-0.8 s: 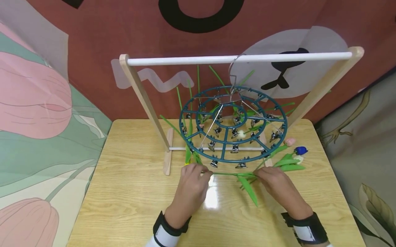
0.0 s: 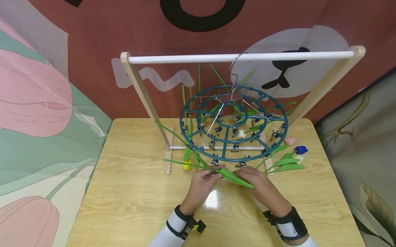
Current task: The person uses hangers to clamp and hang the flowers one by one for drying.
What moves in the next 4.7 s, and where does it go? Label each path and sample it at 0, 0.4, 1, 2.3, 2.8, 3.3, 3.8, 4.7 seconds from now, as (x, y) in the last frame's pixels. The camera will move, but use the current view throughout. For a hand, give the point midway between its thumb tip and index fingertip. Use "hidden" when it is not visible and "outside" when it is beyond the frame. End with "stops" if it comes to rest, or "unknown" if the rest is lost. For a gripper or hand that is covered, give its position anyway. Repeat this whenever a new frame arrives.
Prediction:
deep pink tulip: (217, 172) (217, 170) (213, 168) (209, 165) (209, 164) (207, 161) (195, 160) (181, 145)
left hand: (225, 173) (221, 172) (218, 170) (218, 167) (219, 167) (216, 165) (202, 163) (187, 149)
right hand: (236, 179) (240, 175) (217, 164) (215, 164) (215, 164) (223, 175) (246, 177) (266, 174)

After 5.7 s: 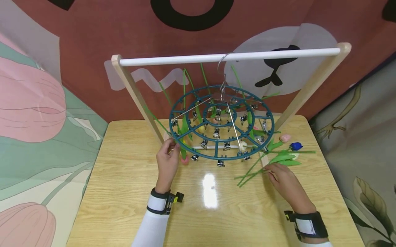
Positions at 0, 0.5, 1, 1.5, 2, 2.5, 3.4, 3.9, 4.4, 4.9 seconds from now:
deep pink tulip: (175, 139) (175, 141) (178, 145) (180, 147) stops
white tulip: (272, 163) (271, 164) (268, 165) (264, 175) (249, 173) (238, 171) (207, 172) (198, 168) (196, 166) (194, 162)
left hand: (180, 142) (184, 147) (184, 150) (203, 174) (212, 179) (199, 173) (215, 176) (208, 171) (204, 171) (200, 166)
right hand: (268, 172) (261, 172) (260, 171) (246, 175) (226, 176) (232, 171) (228, 177) (214, 171) (202, 165) (200, 159)

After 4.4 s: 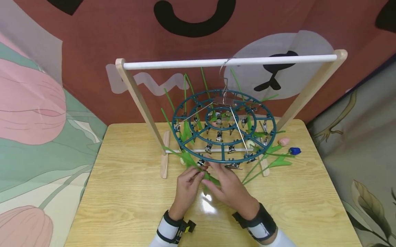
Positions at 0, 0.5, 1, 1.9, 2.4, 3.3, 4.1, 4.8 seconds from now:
white tulip: (199, 169) (196, 165) stops
left hand: (207, 174) (203, 169) (202, 165) (209, 167) (204, 165) (202, 170) (219, 191) (240, 176)
right hand: (206, 168) (204, 162) (208, 162) (210, 160) (207, 168) (257, 174) (262, 173) (257, 173)

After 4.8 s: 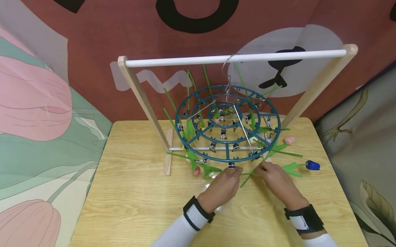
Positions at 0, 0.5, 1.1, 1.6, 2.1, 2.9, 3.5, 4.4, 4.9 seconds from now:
blue tulip: (280, 169) (277, 166) (272, 164) (265, 167) (242, 172) (222, 170) (221, 167) (224, 166) (218, 165)
left hand: (243, 175) (242, 169) (234, 170) (234, 172) (249, 173) (239, 169) (234, 167) (237, 167) (232, 166)
right hand: (261, 172) (257, 167) (274, 163) (279, 169) (256, 171) (236, 169) (236, 164) (236, 168) (232, 170)

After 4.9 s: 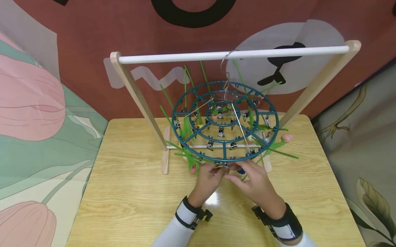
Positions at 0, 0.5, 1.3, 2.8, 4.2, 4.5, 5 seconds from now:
blue tulip: (217, 165) (215, 163) (226, 170) stops
pale pink tulip: (266, 154) (266, 154) (267, 153) (274, 165) (260, 175) stops
left hand: (230, 165) (225, 164) (223, 175) (249, 173) (235, 179) (236, 179) (230, 175)
right hand: (230, 169) (247, 175) (260, 164) (259, 169) (274, 171) (276, 175) (281, 175)

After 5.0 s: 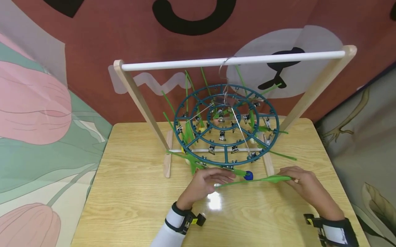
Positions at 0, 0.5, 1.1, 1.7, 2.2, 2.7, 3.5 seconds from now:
pale pink tulip: (262, 180) (238, 179) (231, 179) (235, 178) (238, 173) stops
left hand: (230, 178) (245, 185) (249, 181) (251, 179) (251, 173) (248, 168) (251, 169)
right hand: (282, 180) (260, 185) (257, 174) (253, 156) (252, 167) (250, 170) (248, 167)

